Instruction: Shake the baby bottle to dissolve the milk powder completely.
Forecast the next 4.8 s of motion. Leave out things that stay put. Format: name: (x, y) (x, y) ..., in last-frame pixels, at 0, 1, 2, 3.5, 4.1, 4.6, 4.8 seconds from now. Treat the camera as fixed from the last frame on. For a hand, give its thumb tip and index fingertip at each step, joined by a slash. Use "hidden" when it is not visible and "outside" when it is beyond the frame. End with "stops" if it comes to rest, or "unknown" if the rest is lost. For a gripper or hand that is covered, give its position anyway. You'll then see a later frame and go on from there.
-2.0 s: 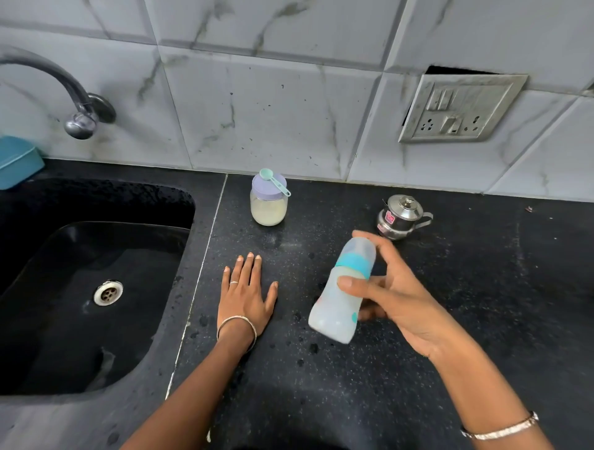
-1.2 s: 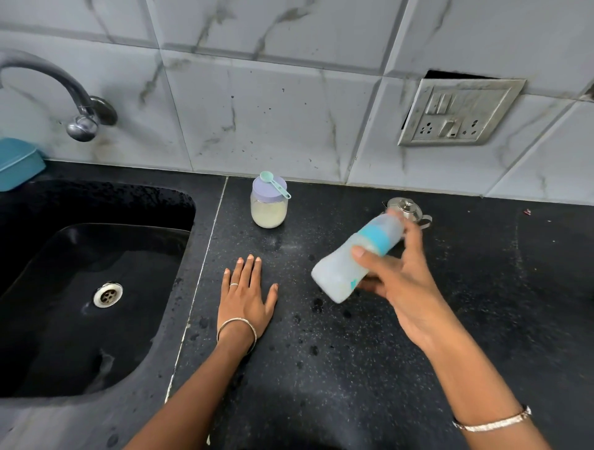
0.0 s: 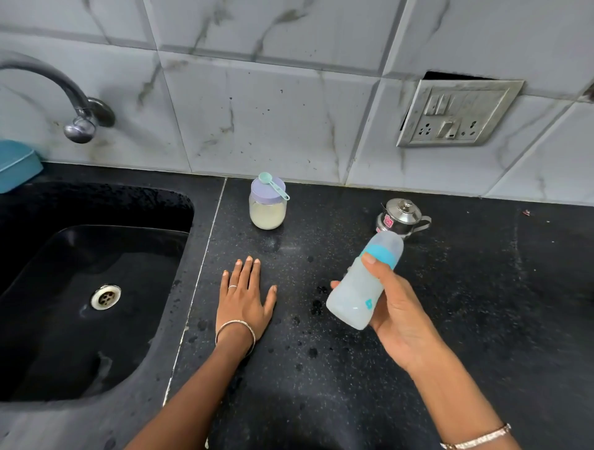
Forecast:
translucent baby bottle with blue collar: (366, 281) (350, 285) (356, 289) (362, 269) (353, 288) (355, 279) (369, 257)
right hand: (363, 262)/(353, 263) (342, 310)/(368, 222) (344, 308)/(362, 228) (347, 280)/(375, 230) (339, 293)/(362, 246) (342, 285)/(367, 234) (356, 264)/(382, 223)

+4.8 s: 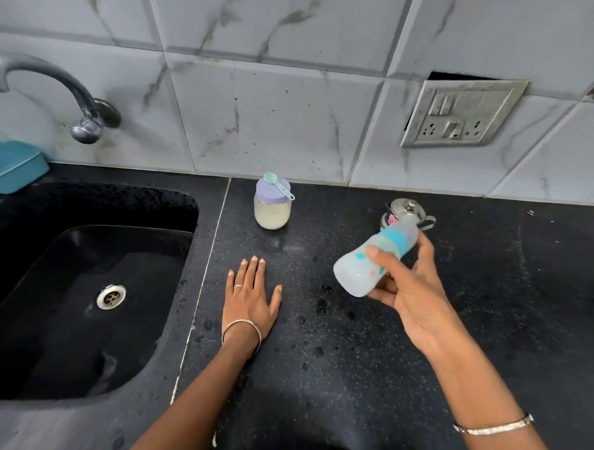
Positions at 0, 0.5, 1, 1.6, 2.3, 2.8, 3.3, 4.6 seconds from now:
translucent baby bottle with blue collar: (376, 257) (350, 288) (367, 260) (361, 270) (355, 267) (338, 288) (356, 263) (350, 279)
right hand: (363, 263)/(389, 223) (339, 300)/(363, 231) (348, 271)/(390, 213) (348, 284)/(366, 237) (342, 278)/(377, 221) (330, 307)/(357, 227) (344, 273)/(349, 252) (349, 295)/(341, 267)

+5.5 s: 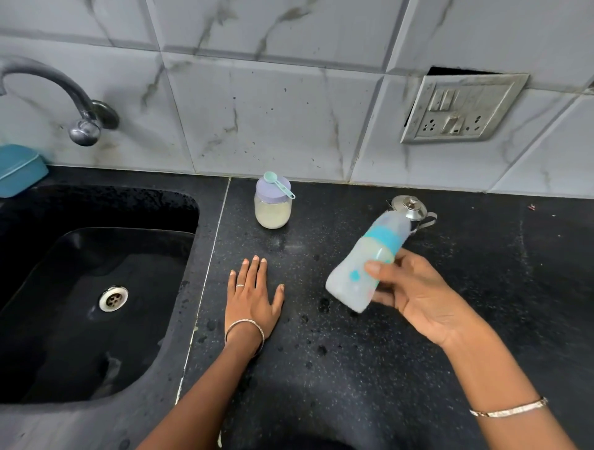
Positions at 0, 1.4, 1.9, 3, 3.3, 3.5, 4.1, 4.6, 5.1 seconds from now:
translucent baby bottle with blue collar: (368, 262) (360, 292) (386, 253) (366, 257) (353, 275) (363, 265) (385, 257) (363, 286) (378, 262)
right hand: (368, 278)/(358, 253) (366, 307)/(351, 275) (389, 262)/(381, 240) (372, 270)/(358, 248) (358, 292)/(348, 265) (363, 284)/(356, 252) (379, 262)/(406, 211) (360, 291)/(367, 231) (374, 262)/(389, 226)

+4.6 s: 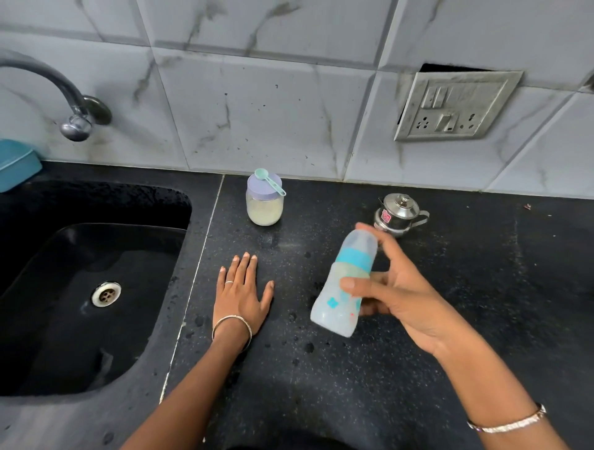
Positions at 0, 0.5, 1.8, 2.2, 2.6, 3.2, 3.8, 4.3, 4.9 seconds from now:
translucent baby bottle with blue collar: (345, 283) (362, 259) (351, 264) (336, 288) (342, 277) (340, 284) (337, 281) (350, 269) (338, 283)
right hand: (341, 287)/(352, 228) (357, 259)/(375, 223) (348, 266)/(364, 225) (335, 291)/(345, 231) (339, 274)/(346, 227) (335, 284)/(343, 234) (335, 280)/(341, 232) (344, 268)/(357, 223) (334, 280)/(343, 232)

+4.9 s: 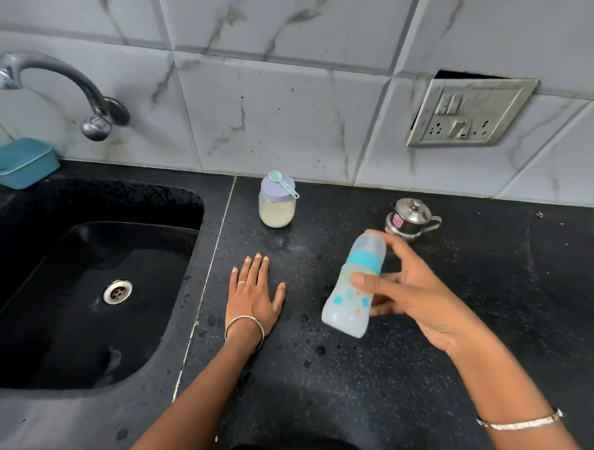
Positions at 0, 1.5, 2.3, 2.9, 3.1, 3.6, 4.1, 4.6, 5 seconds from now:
translucent baby bottle with blue collar: (355, 285) (374, 301) (371, 291) (380, 282) (405, 260) (374, 288) (380, 279) (386, 272) (382, 272)
right hand: (352, 282)/(360, 235) (359, 293)/(359, 271) (384, 282)/(395, 241) (385, 264)/(399, 240) (406, 248)/(427, 238) (373, 271)/(386, 243) (384, 264)/(392, 242) (390, 257)/(399, 241) (383, 261)/(395, 242)

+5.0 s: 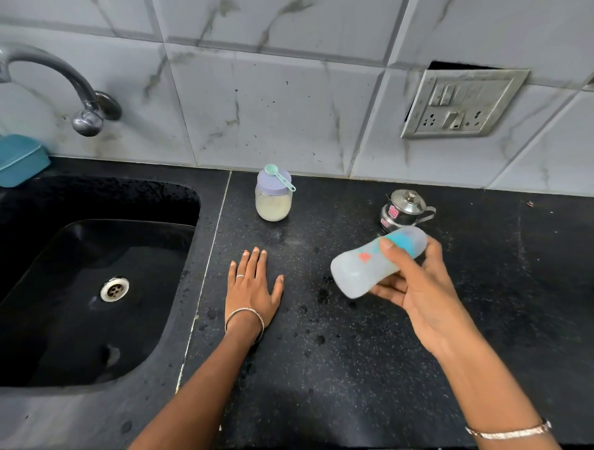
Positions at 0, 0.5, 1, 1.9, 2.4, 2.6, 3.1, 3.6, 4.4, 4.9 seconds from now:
translucent baby bottle with blue collar: (380, 261) (372, 276) (375, 276) (380, 261) (384, 255) (375, 267) (380, 278) (400, 280) (372, 259) (343, 251)
left hand: (279, 274)/(261, 251) (280, 274)/(261, 251) (279, 274)/(261, 251) (280, 275)/(260, 252) (280, 274)/(260, 251) (279, 274)/(261, 251) (280, 272)/(266, 255) (366, 208)/(395, 232) (369, 194)/(367, 210) (343, 187)/(325, 203)
right hand: (380, 249)/(392, 232) (375, 259)/(390, 237) (388, 263)/(377, 250) (368, 261)/(394, 215) (377, 253)/(397, 220) (374, 267)/(387, 222) (395, 258)/(359, 253) (407, 247)/(363, 255) (388, 231)/(333, 239) (359, 244)/(316, 248)

